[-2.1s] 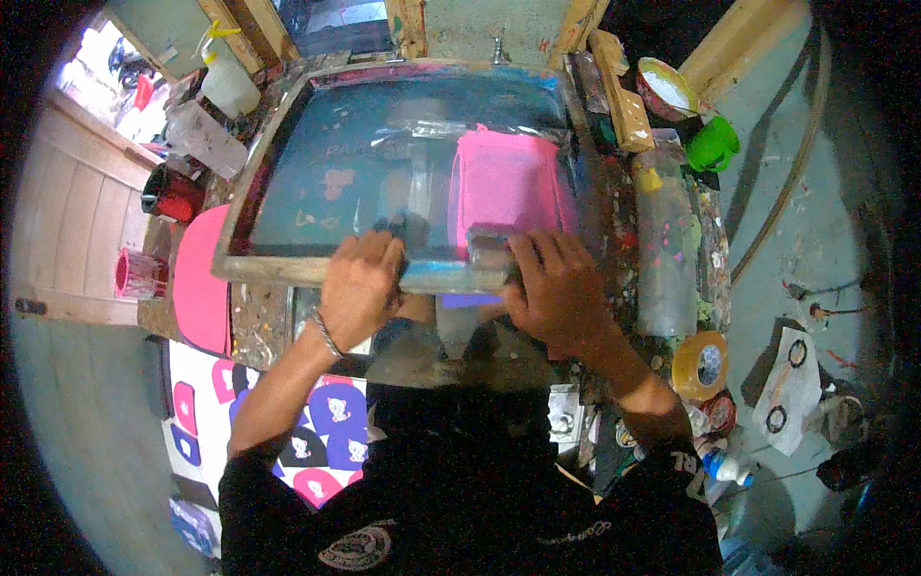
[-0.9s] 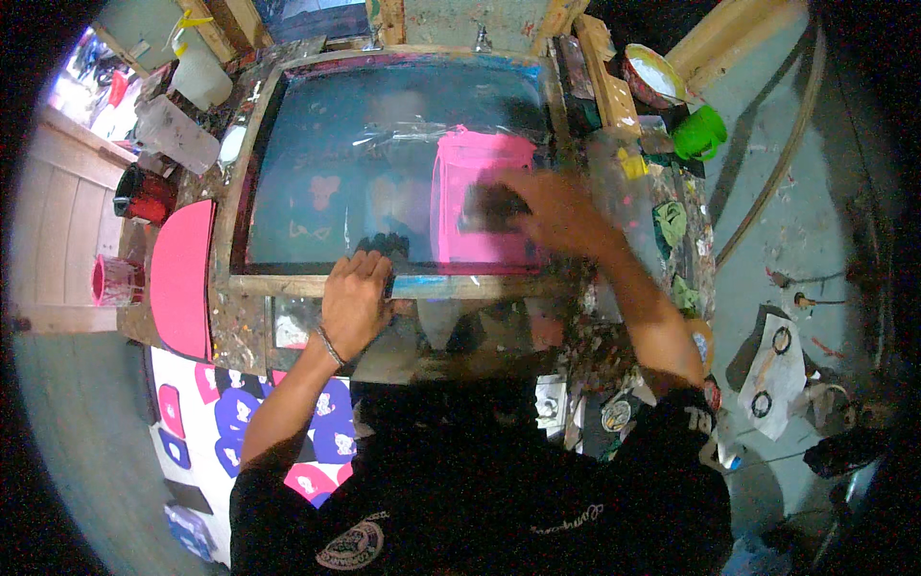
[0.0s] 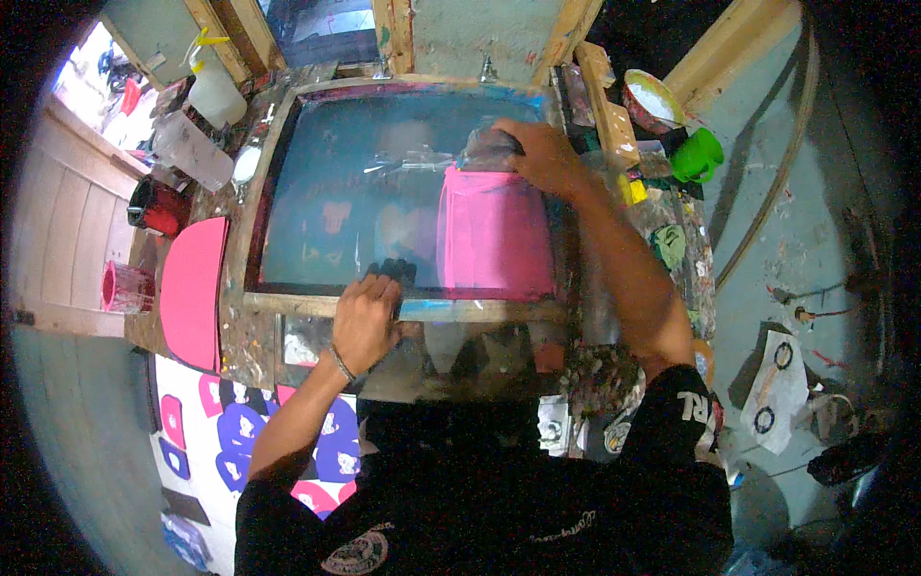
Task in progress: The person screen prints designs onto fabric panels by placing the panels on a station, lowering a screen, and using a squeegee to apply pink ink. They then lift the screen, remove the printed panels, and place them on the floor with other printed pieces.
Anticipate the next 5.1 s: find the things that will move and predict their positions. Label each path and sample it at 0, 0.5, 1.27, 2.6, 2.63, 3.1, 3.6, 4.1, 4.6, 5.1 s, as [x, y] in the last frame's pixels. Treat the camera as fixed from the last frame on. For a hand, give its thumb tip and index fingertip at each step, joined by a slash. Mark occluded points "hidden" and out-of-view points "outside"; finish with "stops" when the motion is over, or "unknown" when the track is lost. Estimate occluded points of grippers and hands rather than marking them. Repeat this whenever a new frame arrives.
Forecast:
wooden screen printing frame: [407, 194] [407, 194] [407, 194] [352, 69] [356, 69] [463, 66] [373, 27] [378, 67] [423, 38] [450, 48]
small wooden squeegee: [497, 145] [488, 173] [485, 165] hidden hidden hidden hidden hidden hidden hidden
purple cat-print fabric panel: hidden hidden hidden [464, 244] [462, 245] [375, 328] [322, 449] [294, 498] [267, 483] [267, 483]
left hand: [398, 325]/[392, 299] [393, 326]/[394, 298] [407, 327]/[396, 300] [434, 330]/[433, 295] [424, 335]/[422, 300] [316, 394]/[330, 390] [325, 503]/[329, 501] [316, 502]/[316, 503] [353, 480]/[347, 484] [305, 447]/[305, 446]
right hand: [504, 158]/[492, 135] [498, 172]/[485, 156] [493, 174]/[480, 155] outside/[548, 5] outside/[557, 2] outside outside outside outside/[663, 12] [699, 37]/[688, 10]

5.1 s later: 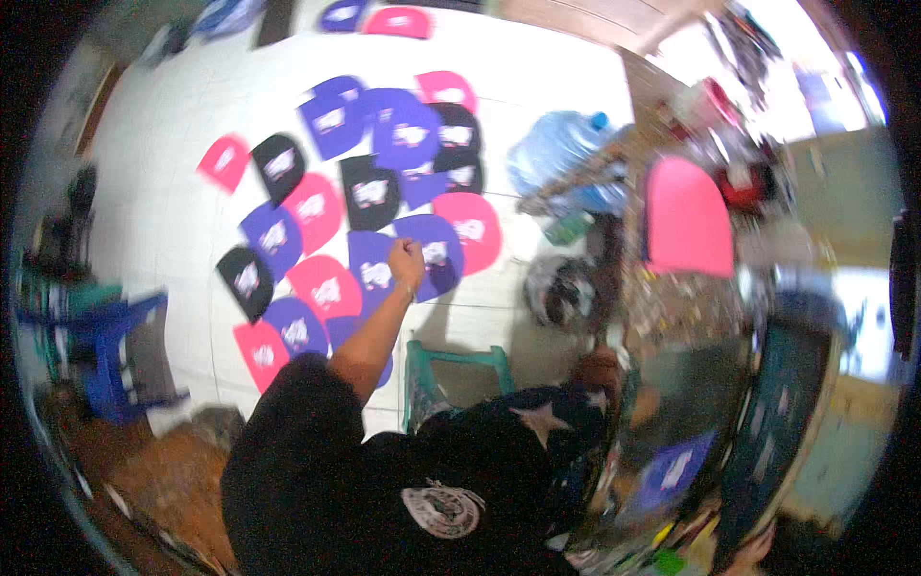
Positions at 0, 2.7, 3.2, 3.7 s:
wooden screen printing frame: [773, 418] hidden hidden [792, 411]
purple cat-print fabric panel: [673, 469] [670, 445] stops
left hand: [409, 242]/[407, 241] [632, 422]/[669, 410] unknown

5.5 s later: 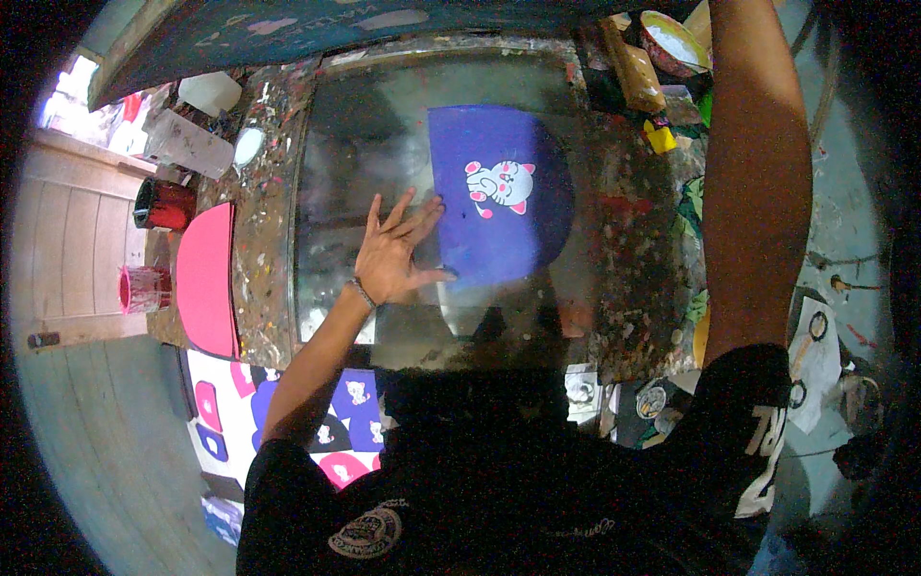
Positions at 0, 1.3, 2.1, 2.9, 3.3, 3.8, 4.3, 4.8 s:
wooden screen printing frame: [331, 23] [357, 21] [420, 147] [386, 111] stops
small wooden squeegee: hidden hidden [514, 245] [450, 261] hidden hidden hidden hidden
left hand: [448, 278]/[438, 207] [566, 240]/[571, 188] [429, 288]/[416, 258] [447, 453]/[463, 451] [457, 434]/[472, 429] [467, 406]/[481, 401] [453, 466]/[466, 458] [423, 379]/[429, 384]
right hand: outside outside [503, 291]/[519, 244] [438, 276]/[403, 254] [386, 331]/[367, 313] [442, 279]/[430, 251] [300, 414]/[297, 407] [306, 442]/[296, 442]

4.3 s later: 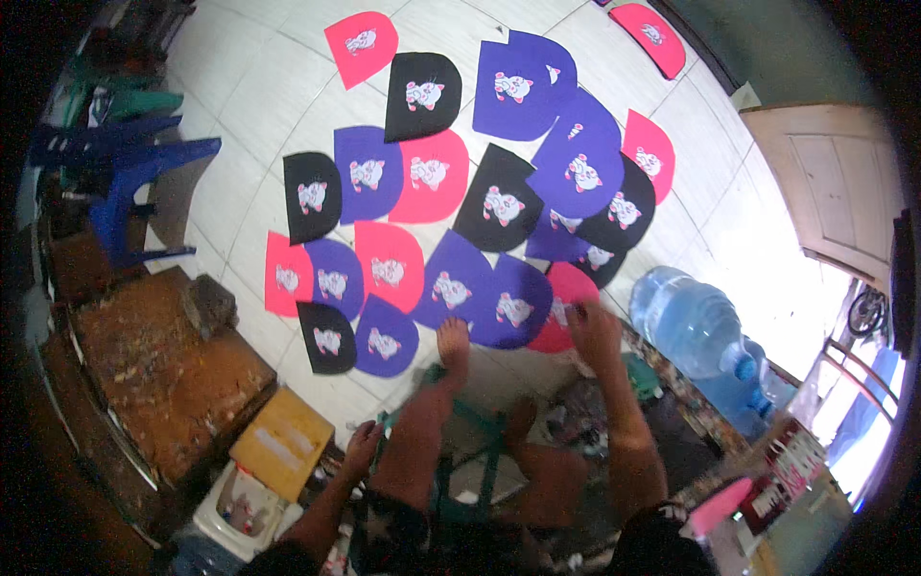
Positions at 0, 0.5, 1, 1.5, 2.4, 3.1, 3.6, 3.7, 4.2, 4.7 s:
wooden screen printing frame: outside outside outside outside outside outside outside outside outside [594, 575]
purple cat-print fabric panel: [512, 89] [504, 89] [502, 88] [501, 122] stops
left hand: [379, 430]/[375, 422] [464, 339]/[453, 335] [463, 329]/[455, 334] [460, 334]/[455, 334] [560, 451]/[570, 423] [537, 572]/[561, 572] [536, 575]/outside outside outside outside
right hand: [568, 315]/[576, 307] [500, 127]/[512, 111] [509, 112]/[515, 102] [474, 157]/[484, 149] outside outside outside outside outside outside

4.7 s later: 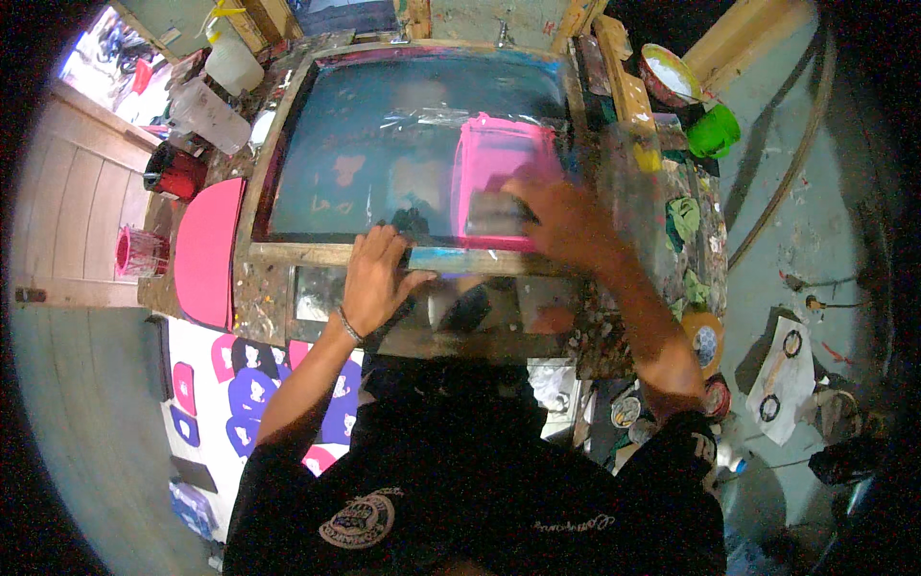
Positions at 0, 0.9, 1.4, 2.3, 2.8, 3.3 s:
wooden screen printing frame: [417, 151] [426, 153] [426, 152] [497, 25] hidden hidden
small wooden squeegee: [502, 212] [499, 141] [494, 249] hidden hidden hidden
purple cat-print fabric panel: hidden hidden hidden [483, 207] [385, 268] [326, 357]
left hand: [427, 277]/[408, 250] [430, 283]/[412, 259] [429, 278]/[411, 254] [429, 314]/[428, 276] [316, 338]/[334, 340] [316, 407]/[321, 412]
right hand: [524, 219]/[503, 189] [509, 144]/[496, 129] [509, 261]/[493, 234] outside unknown

